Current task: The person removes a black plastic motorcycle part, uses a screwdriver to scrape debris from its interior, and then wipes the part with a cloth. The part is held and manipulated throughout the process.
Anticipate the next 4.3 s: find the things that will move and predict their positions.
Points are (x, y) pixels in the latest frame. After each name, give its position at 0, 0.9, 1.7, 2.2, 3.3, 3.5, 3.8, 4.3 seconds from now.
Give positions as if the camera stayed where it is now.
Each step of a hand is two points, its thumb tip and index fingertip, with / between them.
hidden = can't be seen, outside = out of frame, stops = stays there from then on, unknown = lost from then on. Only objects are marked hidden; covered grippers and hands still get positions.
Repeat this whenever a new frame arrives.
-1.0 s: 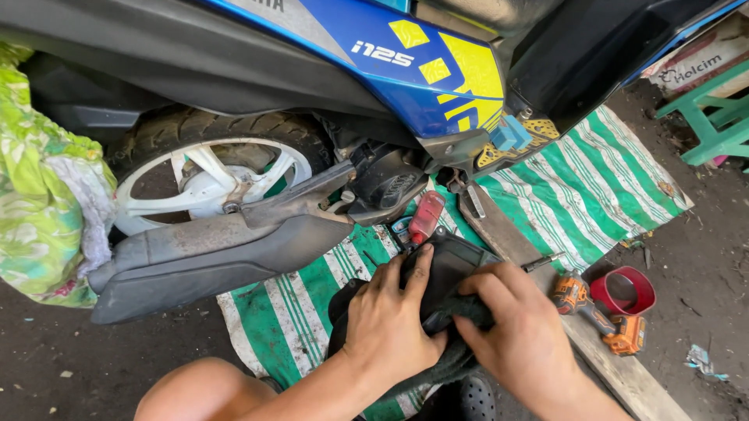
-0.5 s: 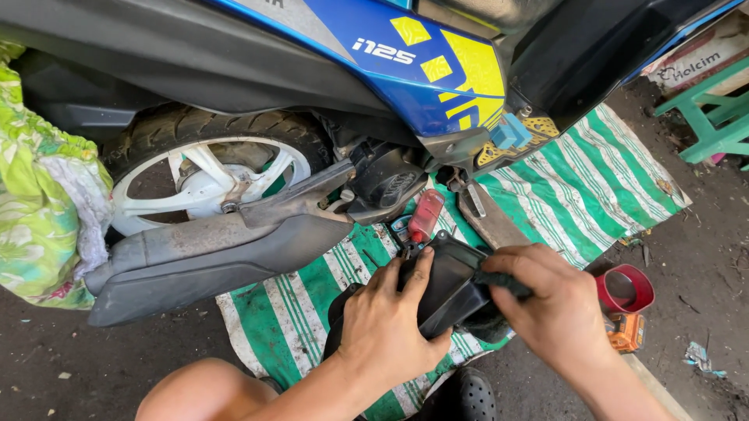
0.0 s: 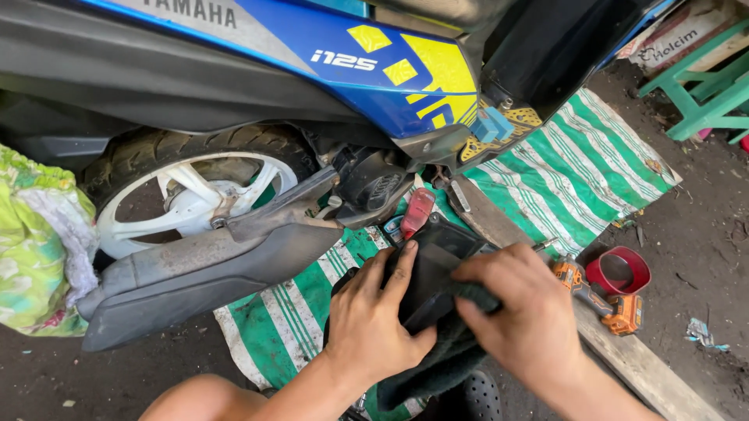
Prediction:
black plastic motorcycle part: (431, 281) (437, 283) (440, 286) (410, 253) (411, 299) (422, 298) (433, 287) (421, 293)
dark green cloth: (454, 345) (547, 302) (520, 307) (503, 279) (495, 287) (508, 280) (496, 278) (516, 297)
left hand: (430, 320)/(414, 244) (424, 321)/(411, 247) (430, 326)/(416, 258) (408, 289)/(362, 218) (402, 277)/(362, 215) (421, 289)/(382, 218) (434, 300)/(392, 225) (419, 301)/(377, 222)
right hand: (463, 293)/(457, 279) (523, 292)/(521, 281) (509, 274)/(511, 269) (527, 245)/(514, 241) (529, 232)/(511, 223) (519, 230)/(507, 219) (491, 229)/(490, 227) (526, 246)/(522, 239)

